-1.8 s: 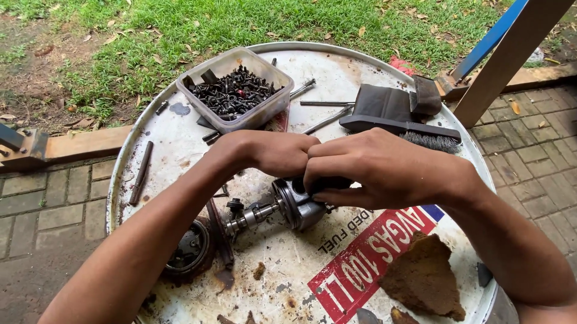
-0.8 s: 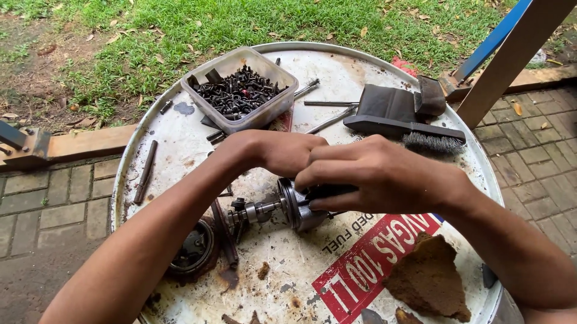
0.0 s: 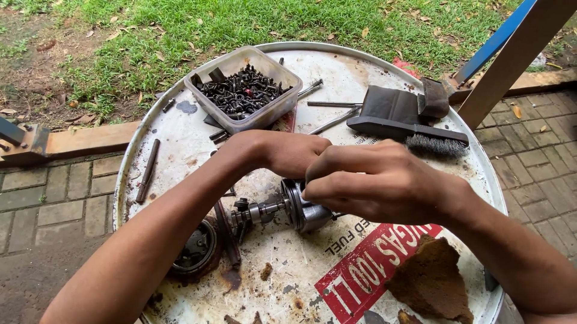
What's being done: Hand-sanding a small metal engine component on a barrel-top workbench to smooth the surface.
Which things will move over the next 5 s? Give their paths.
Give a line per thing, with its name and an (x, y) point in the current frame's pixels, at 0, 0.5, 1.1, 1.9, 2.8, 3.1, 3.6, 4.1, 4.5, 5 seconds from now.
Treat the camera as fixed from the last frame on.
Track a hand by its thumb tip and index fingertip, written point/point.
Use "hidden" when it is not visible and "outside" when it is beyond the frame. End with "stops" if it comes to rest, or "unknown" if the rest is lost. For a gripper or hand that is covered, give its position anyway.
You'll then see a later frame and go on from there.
folded dark sandpaper piece: (339, 200) (332, 208) (334, 201) (319, 197) (327, 196) (312, 202) (331, 192) (324, 199) (319, 203) (313, 203)
left hand: (325, 180)/(318, 186) (327, 179)/(320, 184) (326, 172)/(312, 179) (336, 176)/(325, 189) (353, 174)/(367, 161) (343, 179)/(320, 188) (335, 192)/(362, 180) (328, 181)/(324, 190) (333, 182)/(320, 188) (328, 182)/(316, 186)
right hand: (321, 199)/(310, 193) (308, 212)/(318, 203) (337, 207)/(326, 194) (315, 205)/(314, 193) (314, 211)/(314, 197) (305, 203)/(305, 194) (326, 202)/(313, 190) (318, 206)/(311, 195) (317, 209)/(314, 197) (311, 208)/(325, 199)

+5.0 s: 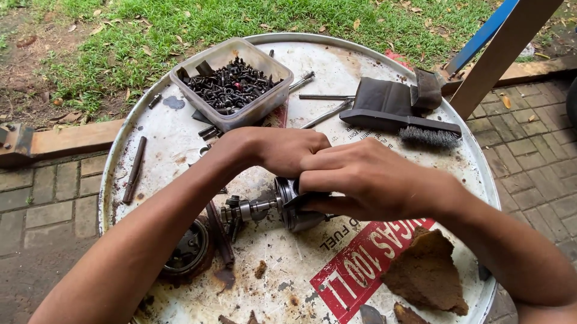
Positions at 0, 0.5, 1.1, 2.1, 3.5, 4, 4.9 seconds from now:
folded dark sandpaper piece: (307, 199) (318, 195) (319, 196) (317, 195) (298, 204) (290, 203) (307, 202)
left hand: (322, 176)/(310, 181) (326, 175)/(309, 179) (333, 173)/(311, 182) (327, 177)/(312, 185) (327, 179)/(313, 187) (331, 179)/(313, 189) (333, 178)/(317, 190)
right hand: (305, 204)/(319, 194) (311, 205)/(308, 195) (319, 203)/(311, 196) (310, 208)/(311, 200) (303, 209)/(307, 194) (304, 205)/(314, 196) (323, 205)/(310, 197)

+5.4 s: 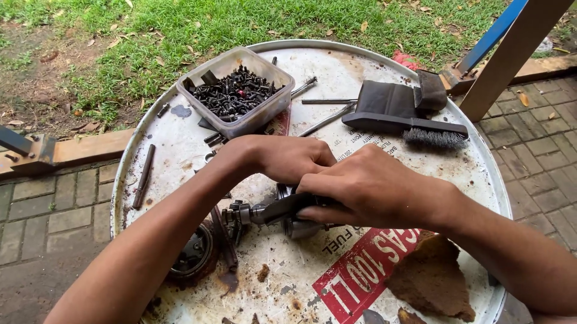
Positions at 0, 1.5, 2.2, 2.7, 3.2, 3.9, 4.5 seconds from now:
folded dark sandpaper piece: (287, 207) (300, 207) (307, 208) (329, 185) (337, 149) (358, 121) (331, 199)
left hand: (331, 181)/(318, 192) (336, 184)/(313, 193) (306, 195)/(312, 193) (336, 180)/(330, 189) (324, 149)/(330, 151) (348, 134)/(355, 139) (283, 217)/(321, 188)
right hand: (304, 211)/(313, 199) (319, 215)/(317, 208) (315, 222)/(307, 196) (326, 199)/(347, 195) (328, 169)/(319, 156) (343, 120)/(350, 106) (322, 217)/(314, 197)

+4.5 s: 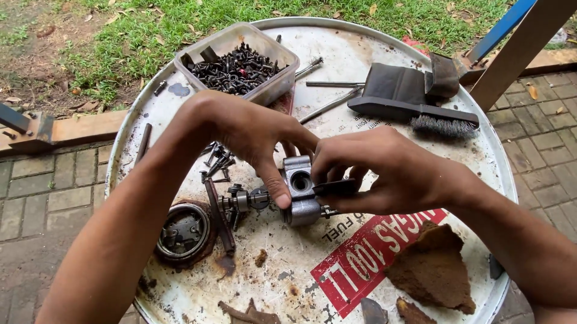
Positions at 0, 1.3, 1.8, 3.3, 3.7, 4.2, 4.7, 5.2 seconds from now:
folded dark sandpaper piece: (334, 187) (332, 197) (335, 196) (306, 200) (317, 192) (332, 173) (335, 179) (332, 174)
left hand: (284, 203)/(324, 175) (286, 208)/(324, 180) (288, 208)/(326, 176) (289, 208)/(316, 186) (288, 208)/(317, 186) (291, 206)/(309, 179) (288, 205)/(320, 185) (288, 206)/(315, 185)
right hand: (324, 205)/(317, 184) (316, 203)/(321, 194) (326, 201)/(331, 194) (304, 205)/(309, 195) (302, 206)/(291, 193) (325, 180)/(296, 165) (331, 194)/(307, 177) (320, 188)/(305, 173)

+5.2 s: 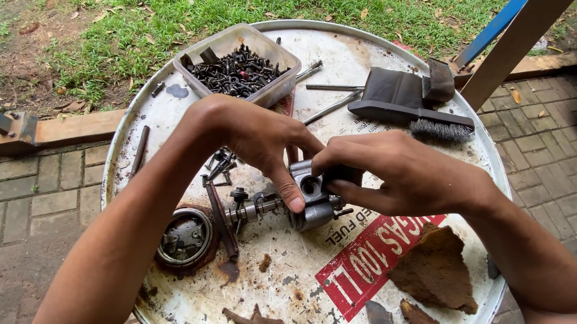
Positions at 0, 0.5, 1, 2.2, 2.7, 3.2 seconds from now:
folded dark sandpaper piece: (343, 176) (344, 186) (351, 197) (350, 192) (333, 192) (332, 193)
left hand: (299, 210)/(321, 188) (300, 211)/(332, 188) (300, 211)/(330, 183) (300, 208)/(333, 171) (298, 210)/(330, 177) (299, 210)/(329, 177)
right hand: (330, 190)/(315, 176) (330, 201)/(328, 193) (334, 214)/(327, 205) (339, 210)/(329, 194) (331, 203)/(321, 193) (324, 206)/(326, 194)

